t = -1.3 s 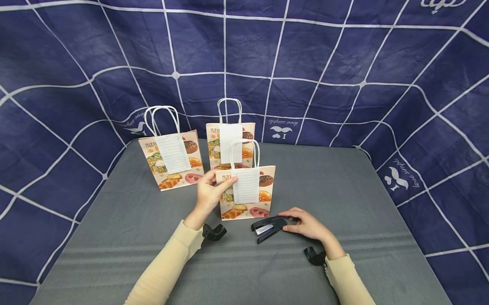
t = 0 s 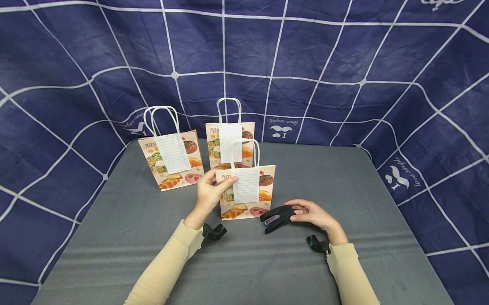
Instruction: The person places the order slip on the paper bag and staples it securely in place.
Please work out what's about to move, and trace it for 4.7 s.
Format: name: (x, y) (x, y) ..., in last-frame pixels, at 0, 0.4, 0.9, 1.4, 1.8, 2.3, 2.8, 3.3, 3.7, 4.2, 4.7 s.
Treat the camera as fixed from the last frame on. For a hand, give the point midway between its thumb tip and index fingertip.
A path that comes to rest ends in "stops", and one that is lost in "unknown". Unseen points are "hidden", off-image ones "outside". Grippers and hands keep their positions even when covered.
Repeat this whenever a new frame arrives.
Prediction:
black stapler: (277, 218) (279, 215) (286, 206) (286, 195) (277, 191) (265, 191) (256, 187) (252, 185) (253, 184) (254, 177) (255, 168)
right hand: (287, 214) (288, 210) (295, 194) (292, 180) (280, 176) (262, 172) (249, 173) (239, 185) (238, 180) (244, 172) (249, 166)

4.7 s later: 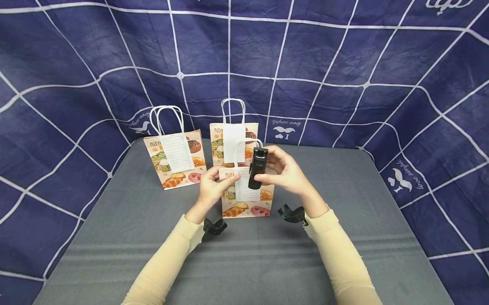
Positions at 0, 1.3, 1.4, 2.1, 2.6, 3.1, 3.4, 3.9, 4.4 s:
black stapler: (258, 168) (252, 162) stops
left hand: (231, 176) (231, 176) (231, 176) (233, 176) (233, 175) (237, 173) (241, 169) (243, 173) (244, 174)
right hand: (253, 166) (248, 159) (248, 158) (248, 156) stops

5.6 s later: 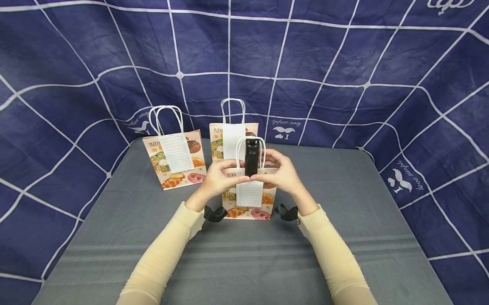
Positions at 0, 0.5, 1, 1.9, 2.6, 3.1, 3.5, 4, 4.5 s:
black stapler: (251, 158) (252, 158) (252, 157) (252, 156) (253, 150) (254, 149) (258, 147) (268, 138) (279, 138)
left hand: (244, 174) (244, 174) (244, 174) (243, 174) (243, 166) (245, 164) (241, 168) (227, 183) (217, 177)
right hand: (252, 166) (251, 173) (251, 173) (250, 173) (252, 161) (257, 156) (257, 152) (266, 145) (278, 145)

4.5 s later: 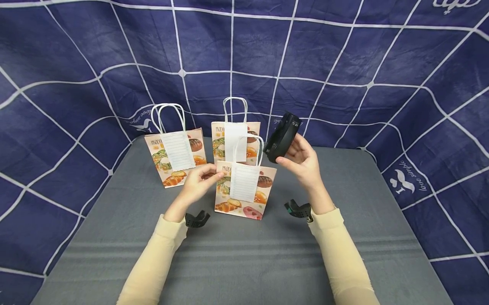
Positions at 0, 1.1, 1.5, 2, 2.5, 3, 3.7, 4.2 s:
black stapler: (282, 137) (293, 170) (293, 183) (295, 189) (294, 193) stops
food-print paper bag with order slip: (244, 191) (206, 184) stops
left hand: (219, 176) (174, 173) (171, 171) (173, 169) stops
right hand: (280, 144) (299, 172) (298, 183) (299, 189) stops

